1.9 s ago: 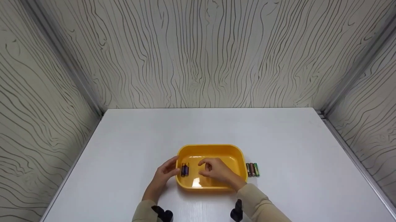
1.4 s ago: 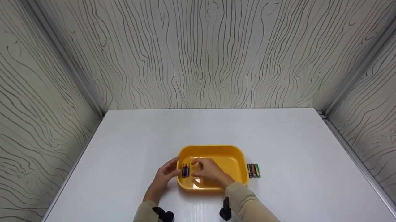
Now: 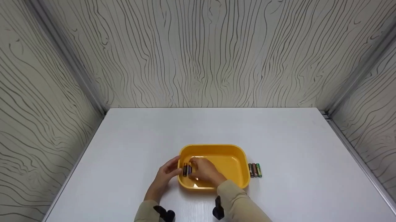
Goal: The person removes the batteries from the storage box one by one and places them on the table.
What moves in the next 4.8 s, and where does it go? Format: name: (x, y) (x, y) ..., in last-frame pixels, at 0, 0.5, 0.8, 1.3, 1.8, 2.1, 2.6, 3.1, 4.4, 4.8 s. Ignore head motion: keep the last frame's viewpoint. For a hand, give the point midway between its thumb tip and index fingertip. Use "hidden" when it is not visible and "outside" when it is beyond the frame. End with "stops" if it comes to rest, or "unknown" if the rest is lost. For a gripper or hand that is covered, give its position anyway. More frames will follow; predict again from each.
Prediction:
blue and yellow battery: (189, 170) (190, 169) (193, 169) (203, 167) (210, 166) (216, 165) (225, 166) (237, 165) (263, 164) (265, 167)
right hand: (194, 175) (194, 174) (196, 174) (206, 173) (213, 171) (219, 171) (228, 173) (240, 171) (266, 169) (267, 173)

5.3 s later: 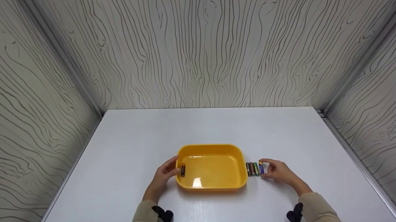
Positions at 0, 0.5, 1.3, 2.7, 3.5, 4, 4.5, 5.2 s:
right hand: (263, 173) (263, 175) (258, 167) (225, 171) (209, 178) (202, 181) (194, 178) (187, 175)

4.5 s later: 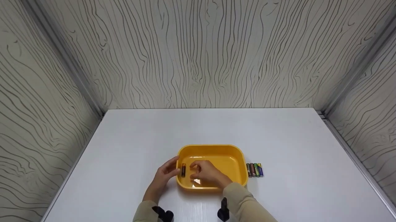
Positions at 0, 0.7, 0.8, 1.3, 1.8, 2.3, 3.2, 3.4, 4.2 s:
black and copper battery: (184, 170) (184, 170) (183, 170) (184, 170) (186, 170) (190, 169) (198, 170) (202, 168) (216, 164)
right hand: (195, 178) (187, 175) (187, 176) (188, 176) (189, 178) (193, 176) (200, 177) (205, 175) (219, 170)

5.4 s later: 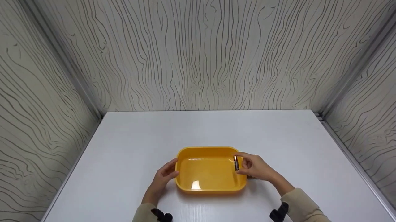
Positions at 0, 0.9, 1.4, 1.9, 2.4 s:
black and copper battery: (236, 163) (254, 164) (262, 168) (265, 171) (263, 172)
right hand: (239, 169) (257, 170) (264, 174) (266, 176) (266, 178)

